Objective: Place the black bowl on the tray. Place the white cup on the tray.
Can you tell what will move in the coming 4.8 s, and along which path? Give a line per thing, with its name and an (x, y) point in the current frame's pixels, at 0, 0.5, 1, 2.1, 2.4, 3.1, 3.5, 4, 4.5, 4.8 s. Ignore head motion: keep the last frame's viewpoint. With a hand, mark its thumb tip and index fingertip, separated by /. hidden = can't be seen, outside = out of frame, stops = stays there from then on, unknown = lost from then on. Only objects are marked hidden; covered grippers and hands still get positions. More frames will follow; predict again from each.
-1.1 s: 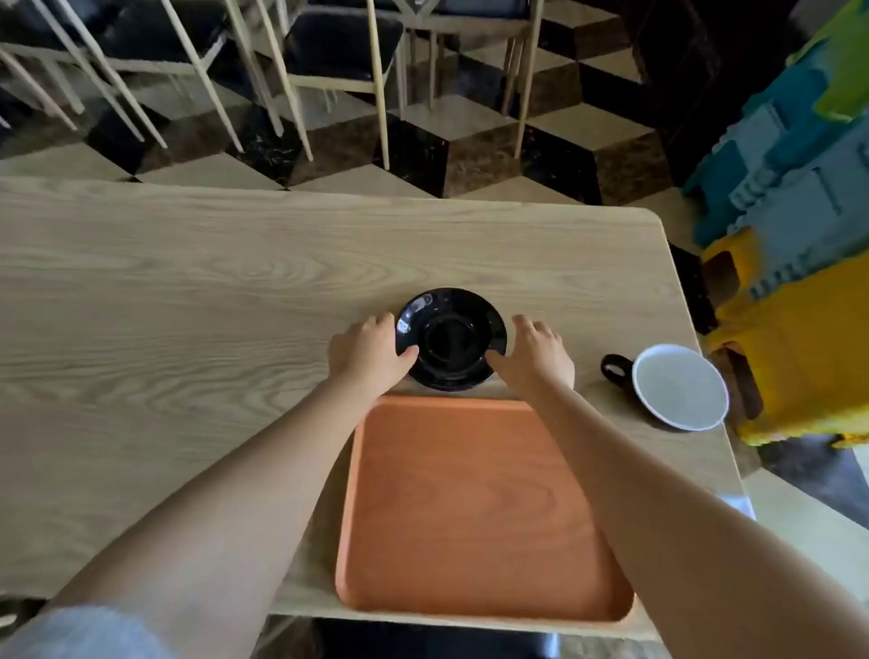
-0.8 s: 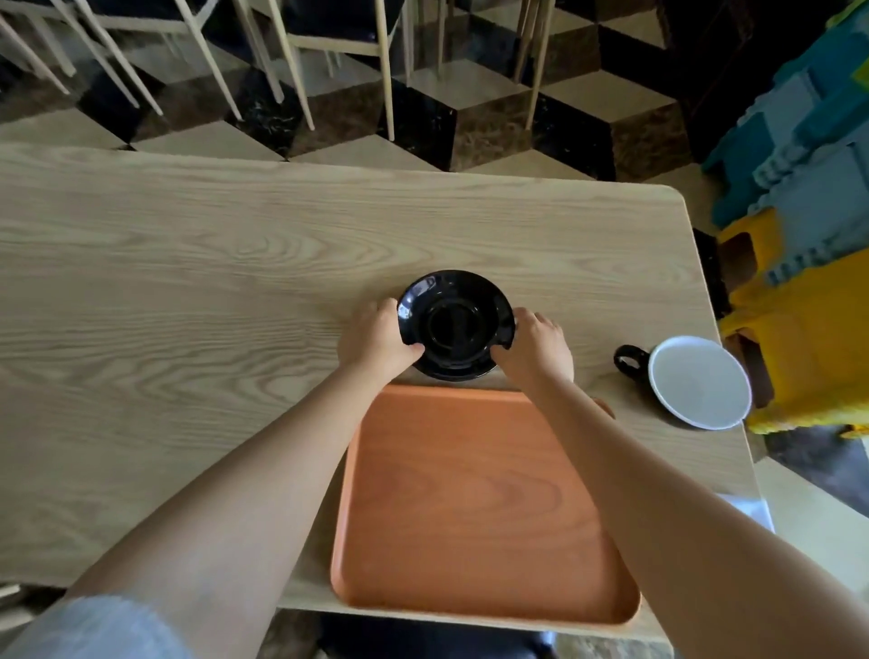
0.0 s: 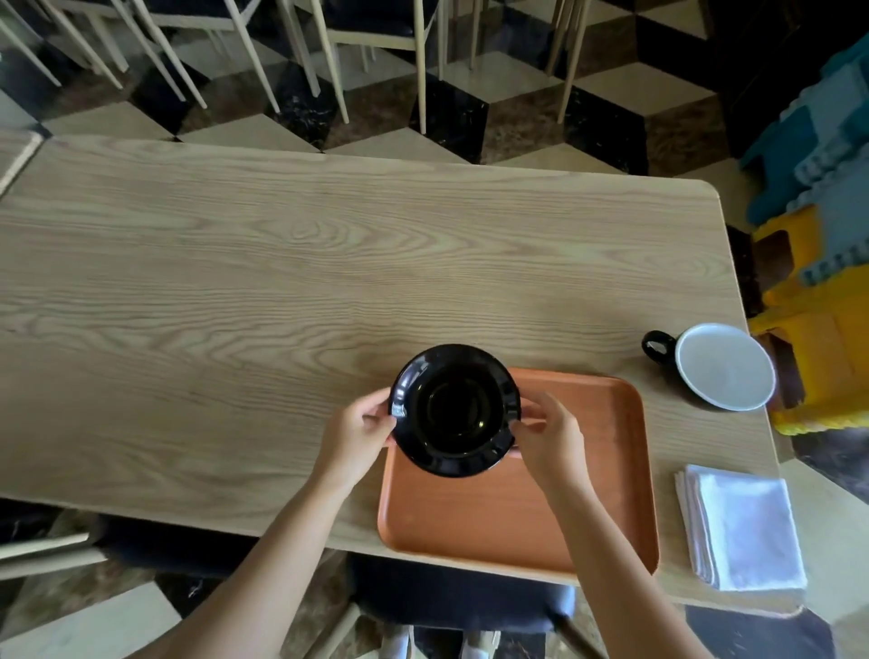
white cup with black handle: (722, 367) (722, 367) (722, 367) (722, 367) (721, 368) (595, 400) (579, 401) stops
left hand: (388, 417)/(396, 385) (387, 427)/(389, 403) (381, 426)/(386, 400) (696, 367)/(684, 299) (686, 372)/(672, 354) (543, 393)/(554, 398) (530, 390)/(538, 389) (534, 384)/(526, 398) (606, 436)/(590, 434) (703, 550)/(696, 497)
right hand: (513, 425)/(506, 390) (514, 435)/(501, 402) (508, 435)/(499, 404) (758, 391)/(798, 347) (757, 391)/(761, 367) (650, 416)/(626, 375) (634, 418)/(608, 383) (637, 414)/(618, 379) (665, 452)/(657, 431) (745, 570)/(767, 523)

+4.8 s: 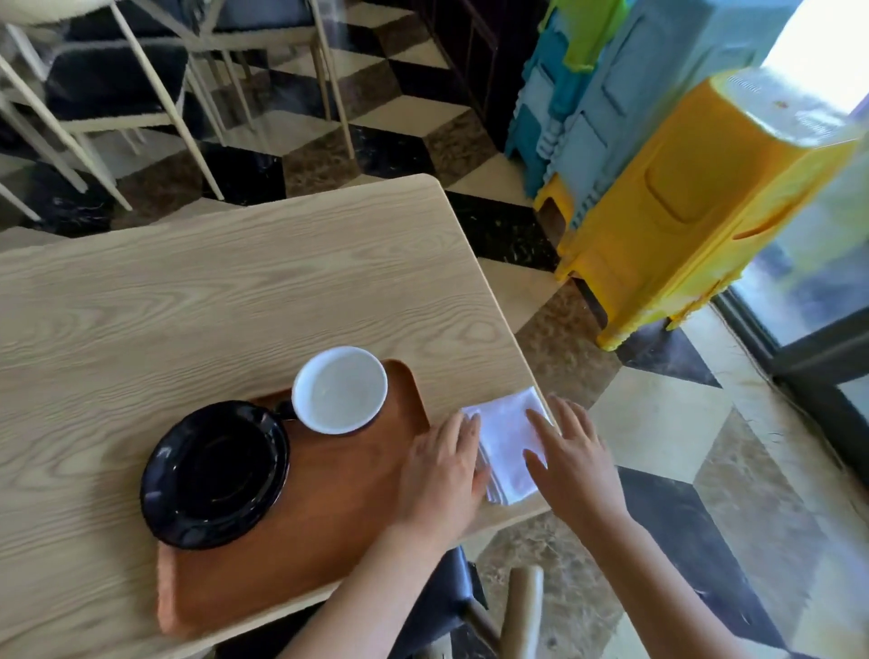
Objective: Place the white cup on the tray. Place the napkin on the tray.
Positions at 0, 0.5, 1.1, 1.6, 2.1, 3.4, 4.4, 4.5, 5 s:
folded white napkin: (506, 444) (519, 446) (514, 444) (371, 489) (374, 500) (369, 506) stops
left hand: (485, 477)/(474, 434) (489, 499)/(490, 442) (481, 457)/(488, 445) (346, 519)/(320, 461) (361, 549)/(353, 485) (217, 587)/(216, 543) (229, 490)/(221, 458) (262, 436)/(251, 405) (305, 420)/(298, 384)
right hand: (533, 477)/(535, 430) (549, 446)/(548, 427) (532, 430)/(536, 434) (431, 483)/(405, 444) (418, 498)/(400, 454) (283, 551)/(281, 512) (337, 435)/(344, 405) (366, 398)/(374, 357) (381, 403)/(374, 360)

